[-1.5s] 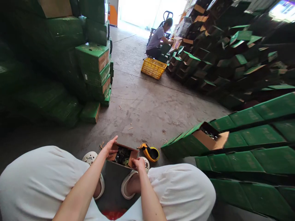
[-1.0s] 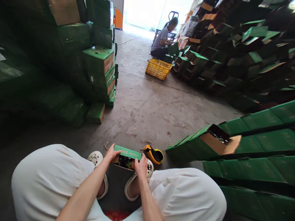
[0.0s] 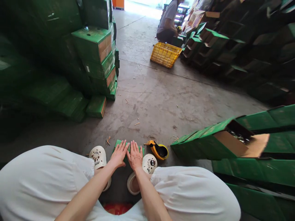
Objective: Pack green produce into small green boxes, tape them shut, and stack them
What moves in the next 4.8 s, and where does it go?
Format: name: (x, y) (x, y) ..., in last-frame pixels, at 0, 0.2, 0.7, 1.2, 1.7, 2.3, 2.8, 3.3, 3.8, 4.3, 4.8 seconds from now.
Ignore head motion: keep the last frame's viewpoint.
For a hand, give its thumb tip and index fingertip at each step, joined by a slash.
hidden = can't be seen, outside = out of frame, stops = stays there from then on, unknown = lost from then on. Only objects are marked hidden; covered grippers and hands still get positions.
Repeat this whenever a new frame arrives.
left hand: (122, 164)/(129, 144) (122, 163)/(128, 143) (121, 159)/(129, 143) (122, 161)/(129, 144) (124, 162)/(130, 144) (125, 165)/(131, 143) (123, 148)/(112, 132) (113, 151)/(115, 139) (113, 152)/(119, 143) (117, 148)/(118, 141) (118, 147)/(118, 143)
right hand: (128, 150)/(131, 141) (126, 155)/(131, 144) (126, 161)/(131, 145) (127, 160)/(130, 145) (127, 164)/(133, 143) (127, 162)/(136, 143) (131, 152)/(130, 147) (121, 147)/(121, 147) (119, 150)/(121, 144) (125, 152)/(123, 150) (117, 156)/(116, 161)

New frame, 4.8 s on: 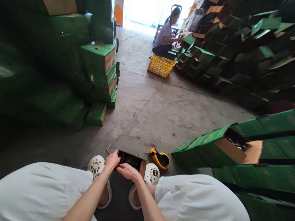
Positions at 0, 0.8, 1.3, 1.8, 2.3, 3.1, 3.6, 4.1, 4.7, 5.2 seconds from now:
small green cardboard box: (130, 163) (127, 163) (129, 164) (128, 165) (130, 164) (124, 160) stops
left hand: (119, 156)/(118, 152) (118, 157)/(117, 153) (121, 151)/(118, 149) (123, 162)/(121, 153) (121, 161)/(120, 154) (118, 157)/(115, 146) (115, 157)/(114, 147) (115, 158)/(112, 145) (120, 170)/(126, 151) (118, 165)/(126, 149)
right hand: (119, 167)/(118, 172) (134, 163)/(129, 163) (146, 164)/(143, 163) unknown

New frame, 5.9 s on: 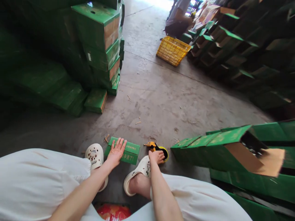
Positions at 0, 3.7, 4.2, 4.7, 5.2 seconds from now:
yellow tape dispenser: (158, 152) hidden (128, 150) stops
left hand: (116, 158)/(126, 141) (95, 136)/(96, 136) (99, 138)/(101, 138) (109, 142)/(109, 139) (108, 151)/(116, 134)

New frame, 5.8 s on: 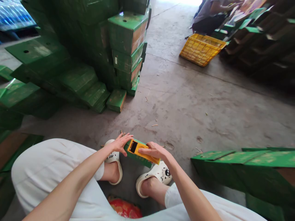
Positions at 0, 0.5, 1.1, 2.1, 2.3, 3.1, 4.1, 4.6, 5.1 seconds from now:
small green cardboard box: (138, 153) (137, 151) (136, 150) (140, 153) (140, 152) hidden (144, 146) (145, 147) (145, 142)
yellow tape dispenser: (143, 152) (141, 149) (143, 150) (152, 158) (152, 158) (163, 150) (185, 164) (166, 156) (172, 145)
left hand: (127, 156)/(134, 140) (126, 150)/(132, 142) (125, 149)/(130, 144) (129, 158)/(136, 143) (134, 160)/(142, 142) unknown
right hand: (138, 150)/(148, 153) (135, 149)/(146, 151) (136, 149)/(148, 151) (146, 154)/(153, 158) (146, 154)/(154, 158) (157, 148)/(163, 151) (182, 162)/(187, 164) (162, 154)/(162, 151) (171, 145)/(173, 147)

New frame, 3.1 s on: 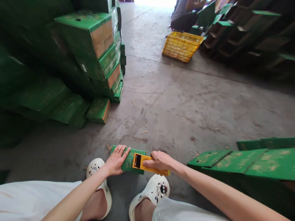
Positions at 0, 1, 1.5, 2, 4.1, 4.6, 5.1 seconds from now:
small green cardboard box: hidden (127, 162) (127, 162) (128, 156) (132, 154) stops
yellow tape dispenser: (150, 165) (177, 177) (156, 168) (161, 156) (155, 172) (153, 170) (152, 168)
right hand: (142, 163)/(151, 165) (174, 176)/(179, 175) (151, 167)/(152, 162) (158, 156)/(162, 156) (155, 171)/(160, 175) (152, 168)/(159, 173) (153, 167)/(157, 172)

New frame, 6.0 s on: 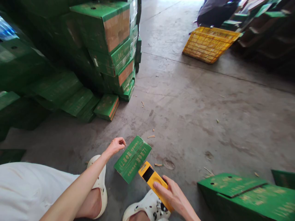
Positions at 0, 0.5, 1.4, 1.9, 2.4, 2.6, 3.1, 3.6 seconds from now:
left hand: (124, 147)/(125, 146) (123, 144)/(124, 144) (122, 148)/(123, 144) (123, 146)/(123, 144) (119, 148)/(124, 143) (115, 147)/(118, 141) (117, 150)/(120, 143) (126, 143)/(129, 146)

